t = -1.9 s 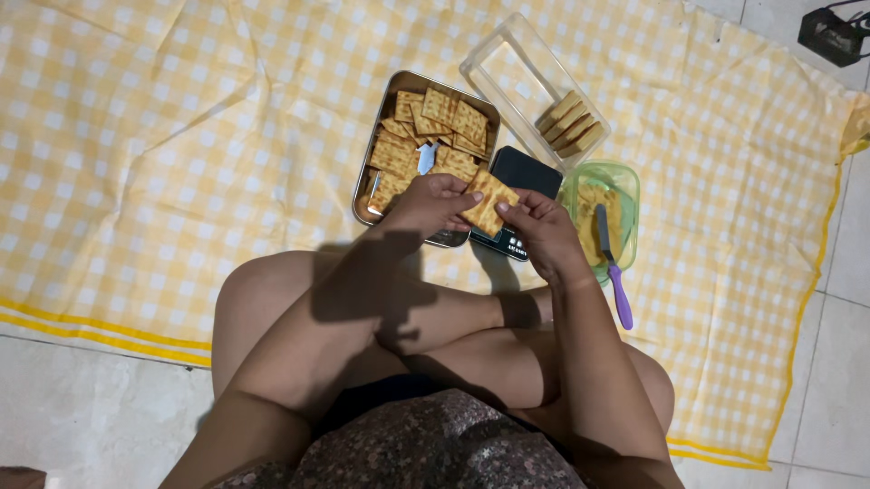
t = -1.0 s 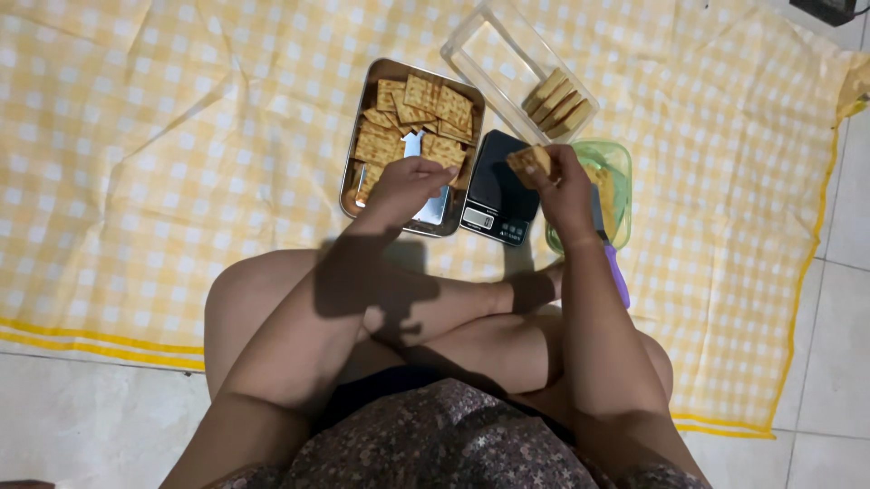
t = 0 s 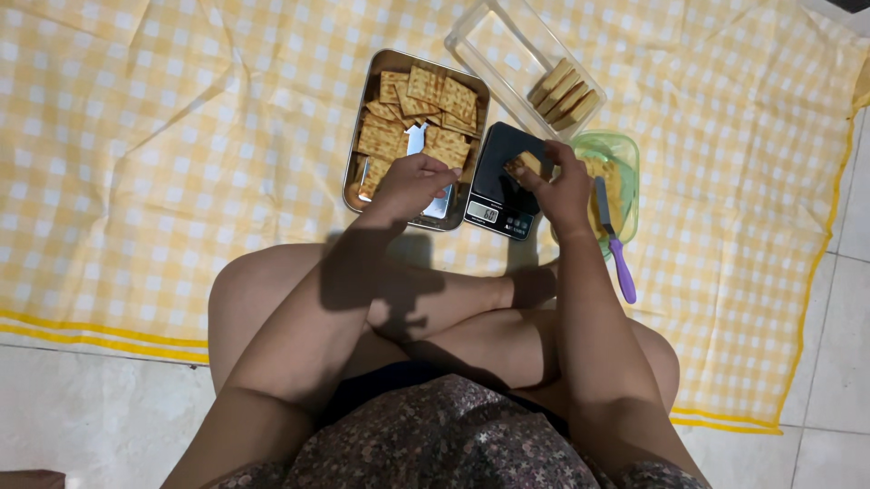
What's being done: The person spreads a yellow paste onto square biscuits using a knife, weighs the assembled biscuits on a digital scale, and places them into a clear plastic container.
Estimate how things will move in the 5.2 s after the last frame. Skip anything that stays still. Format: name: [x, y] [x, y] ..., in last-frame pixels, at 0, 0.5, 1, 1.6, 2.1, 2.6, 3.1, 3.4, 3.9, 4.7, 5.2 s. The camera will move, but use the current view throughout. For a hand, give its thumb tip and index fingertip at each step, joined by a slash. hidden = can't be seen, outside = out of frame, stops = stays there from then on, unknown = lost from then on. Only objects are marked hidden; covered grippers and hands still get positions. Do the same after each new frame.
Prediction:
square biscuit sandwich with yellow filling: [526, 168] [526, 169] [538, 148] [554, 108] [551, 112] stops
square biscuit: [447, 147] [447, 147] [447, 147] [447, 147] [447, 147] [447, 147] [447, 147] [447, 147] [439, 187] [460, 184] [438, 171]
knife with purple handle: [613, 240] [613, 240] [613, 240] [613, 240] [613, 240] [613, 240] [613, 240] [613, 240] [634, 255] [639, 247] [669, 245]
left hand: [460, 172]/[444, 172] [458, 171]/[443, 171] [460, 167]/[447, 166] [458, 167]/[444, 165] [457, 161]/[442, 160] [367, 125]/[364, 124] [363, 190]/[322, 170] [323, 194]/[305, 184] [427, 178]/[419, 165] [420, 190]/[426, 159] [416, 163]/[387, 142]
right hand: [516, 170]/[545, 144] [524, 194]/[543, 157] [542, 148]/[556, 144] [561, 110]/[572, 103] [555, 124]/[566, 115] [623, 152]/[631, 142] [595, 195]/[605, 186] [607, 179]/[613, 178] [582, 219]/[591, 214] [606, 223]/[620, 223] [627, 219]/[636, 229]

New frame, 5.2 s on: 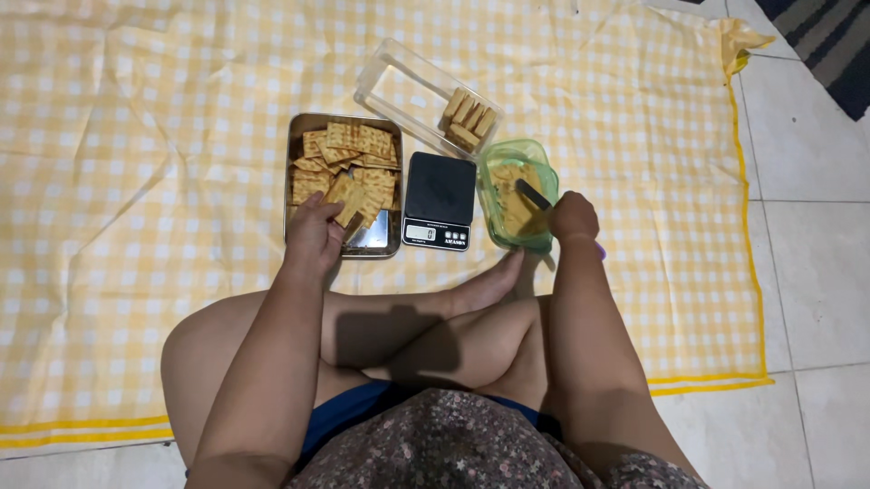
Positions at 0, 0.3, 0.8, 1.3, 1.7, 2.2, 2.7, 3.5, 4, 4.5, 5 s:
knife with purple handle: [555, 215] [556, 208] [544, 198] [539, 201] [520, 200] [514, 203] [511, 202] [500, 200] [371, 229] [365, 221] [373, 231]
left hand: [343, 203]/[317, 193] [342, 201]/[334, 189] [348, 201]/[335, 188] [348, 199]/[337, 187] [351, 199]/[338, 185] [352, 198]/[338, 185] [352, 198]/[340, 185] [353, 198]/[348, 184] [359, 196]/[360, 174] [355, 188]/[360, 170] [343, 183]/[347, 175]
right hand: [547, 210]/[559, 218] [552, 207]/[552, 199] [539, 205]/[536, 198] [547, 206]/[539, 202] [483, 212]/[518, 210] [493, 208]/[510, 216] [496, 206]/[508, 212] [516, 193]/[517, 179] [414, 222]/[403, 211] [419, 226]/[395, 205] [426, 235]/[404, 217]

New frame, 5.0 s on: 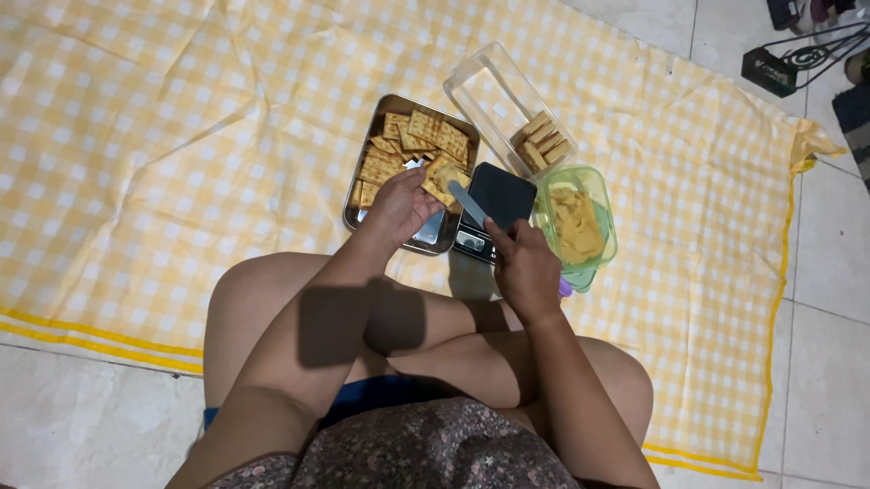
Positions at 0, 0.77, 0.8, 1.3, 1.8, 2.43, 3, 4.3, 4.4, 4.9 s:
knife with purple handle: [499, 234] [494, 225] [494, 226] [499, 237] [505, 227] [520, 231] [614, 242] [563, 231] [563, 230] [589, 221]
right hand: [501, 246]/[485, 224] [496, 240]/[480, 219] [496, 240]/[479, 219] [502, 249]/[487, 233] [509, 232]/[498, 214] [523, 242]/[509, 228] [613, 242]/[611, 234] [550, 224]/[561, 226] [550, 225]/[560, 225] [573, 215]/[580, 216]

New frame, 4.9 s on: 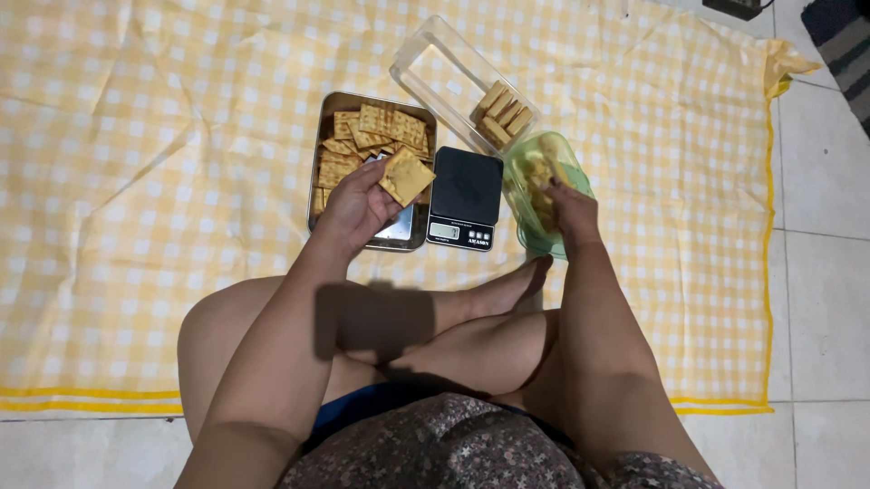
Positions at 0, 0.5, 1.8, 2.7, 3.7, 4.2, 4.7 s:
knife with purple handle: [560, 190] [530, 207] [453, 222] [445, 219] [470, 205] [456, 209] [469, 208]
right hand: [542, 187]/[550, 186] [526, 201]/[518, 184] [459, 236]/[442, 212] [451, 230]/[439, 211] [470, 205]/[462, 202] [456, 217]/[449, 204] [469, 210]/[457, 217]

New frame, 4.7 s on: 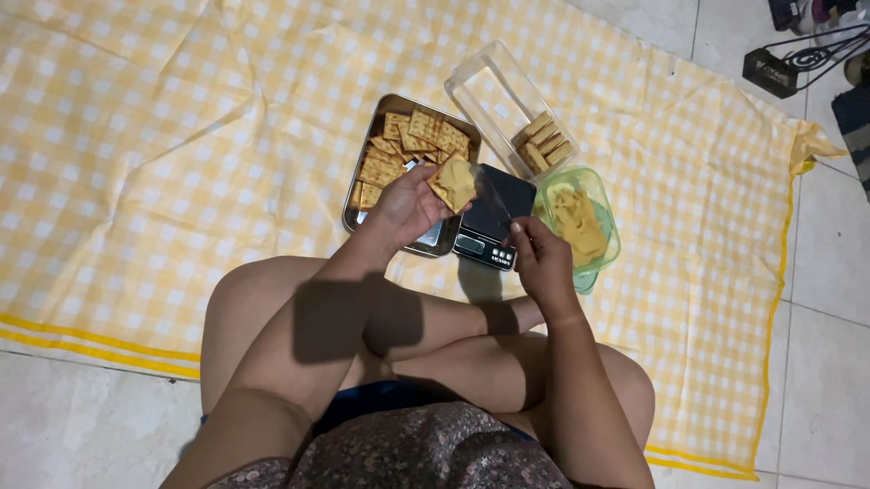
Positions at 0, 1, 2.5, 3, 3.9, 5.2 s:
knife with purple handle: [514, 225] [585, 225] [546, 226] [493, 222] [500, 212] [517, 208]
left hand: [434, 165]/[458, 169] [436, 163]/[457, 164] [434, 161]/[461, 165] [433, 166]/[456, 164] [436, 160]/[451, 151] [431, 157]/[455, 160]
right hand: [514, 227]/[501, 232] [575, 219]/[579, 226] [549, 237]/[540, 217] [497, 241]/[487, 211] [504, 230]/[493, 205] [526, 223]/[512, 206]

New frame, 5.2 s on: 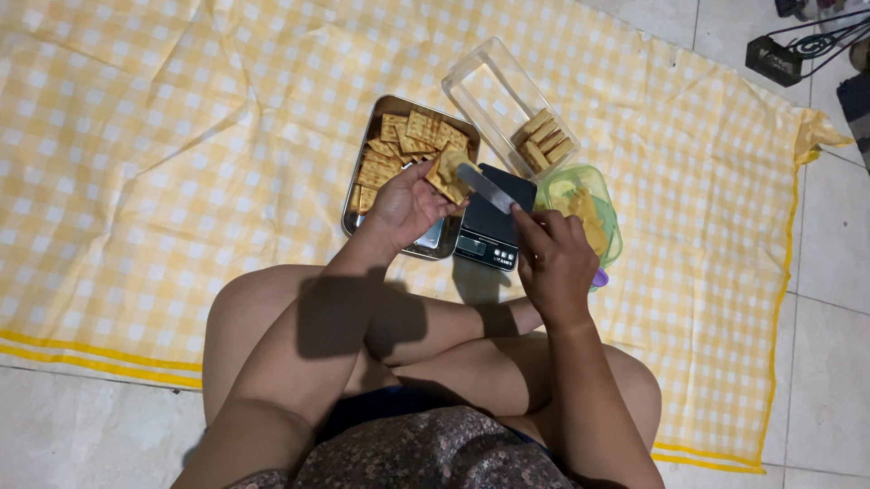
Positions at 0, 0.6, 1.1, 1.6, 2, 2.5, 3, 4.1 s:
knife with purple handle: [518, 213] [507, 219] [517, 222] [514, 222] [509, 225] [499, 234] [614, 229] [570, 233]
right hand: [527, 228]/[513, 211] [506, 228]/[498, 216] [516, 232]/[512, 221] [513, 224]/[507, 216] [510, 228]/[502, 219] [500, 235]/[495, 234] [614, 229]/[608, 222] [555, 226]/[568, 227]

